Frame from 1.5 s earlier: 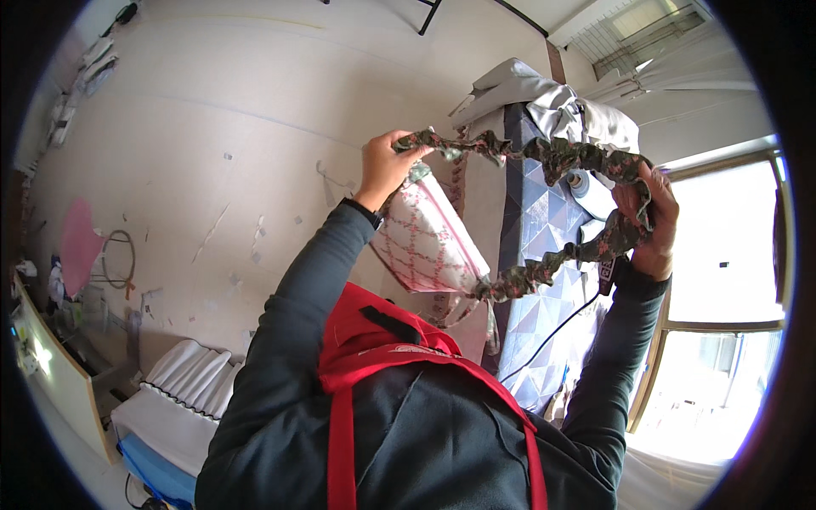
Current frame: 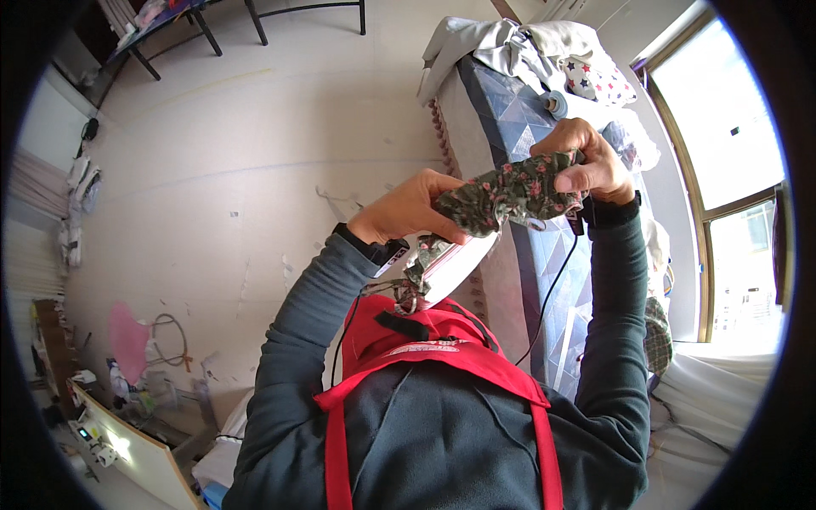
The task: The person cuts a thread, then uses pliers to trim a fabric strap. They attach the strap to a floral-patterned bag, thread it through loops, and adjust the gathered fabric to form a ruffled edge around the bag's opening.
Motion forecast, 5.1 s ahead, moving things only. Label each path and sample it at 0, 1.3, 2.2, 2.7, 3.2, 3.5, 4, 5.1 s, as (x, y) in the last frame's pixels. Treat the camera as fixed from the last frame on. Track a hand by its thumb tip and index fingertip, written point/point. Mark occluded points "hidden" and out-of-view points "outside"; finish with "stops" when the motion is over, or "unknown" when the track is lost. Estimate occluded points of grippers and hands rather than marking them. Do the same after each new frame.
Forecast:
white and pink bag with ruffled green floral strap: (449, 259) (459, 264) (445, 261) (443, 252) (388, 219) (360, 204) (298, 210) (429, 311)
left hand: (462, 253)/(485, 215) (339, 186)/(339, 200) (262, 122)/(272, 134) (249, 121)/(317, 121) (315, 153)/(318, 155) (277, 144)/(278, 135) (170, 139)/(166, 150) outside/(585, 500)
right hand: (553, 187)/(562, 186) (484, 223)/(470, 226) (436, 254)/(424, 253) (444, 229)/(434, 225) (483, 251)/(475, 256) (485, 260)/(479, 265) (479, 276)/(473, 280) (373, 208)/(377, 208)

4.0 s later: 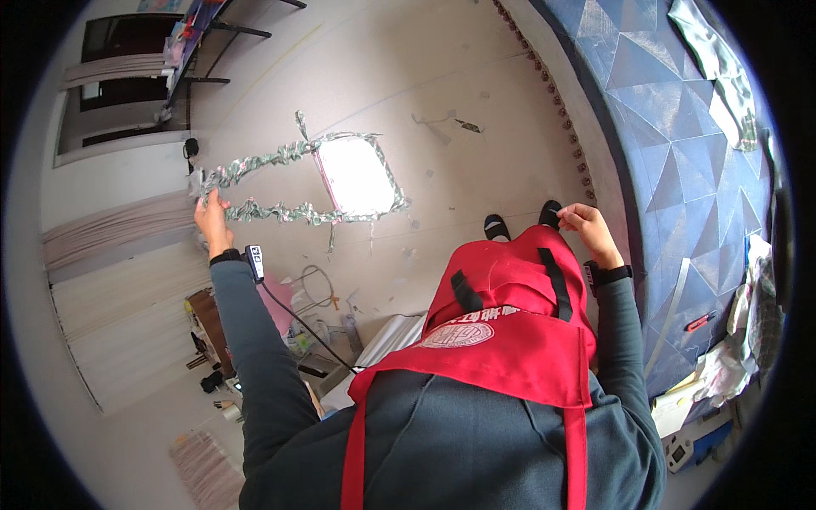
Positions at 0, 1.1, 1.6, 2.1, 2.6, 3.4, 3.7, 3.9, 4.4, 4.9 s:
white and pink bag with ruffled green floral strap: (353, 176) (355, 339) (295, 233) (278, 58) (217, 70) (198, 81) (201, 73) (191, 65) (177, 67) (180, 37)
left hand: (209, 185)/(213, 191) outside (239, 359)/(249, 349) (202, 148)/(214, 135) (182, 137)/(195, 133) (182, 149)/(187, 144) (180, 137)/(185, 133) (174, 125)/(177, 120) (168, 136)/(172, 131) (180, 101)/(187, 98)
right hand: (565, 212)/(559, 216) (420, 155)/(428, 151) (305, 113)/(318, 105) (233, 125)/(210, 132) (138, 90)/(137, 107) (136, 81)/(136, 93) (137, 67)/(136, 78) (137, 62)/(137, 72) (139, 58)/(140, 68) (175, 62)/(184, 58)

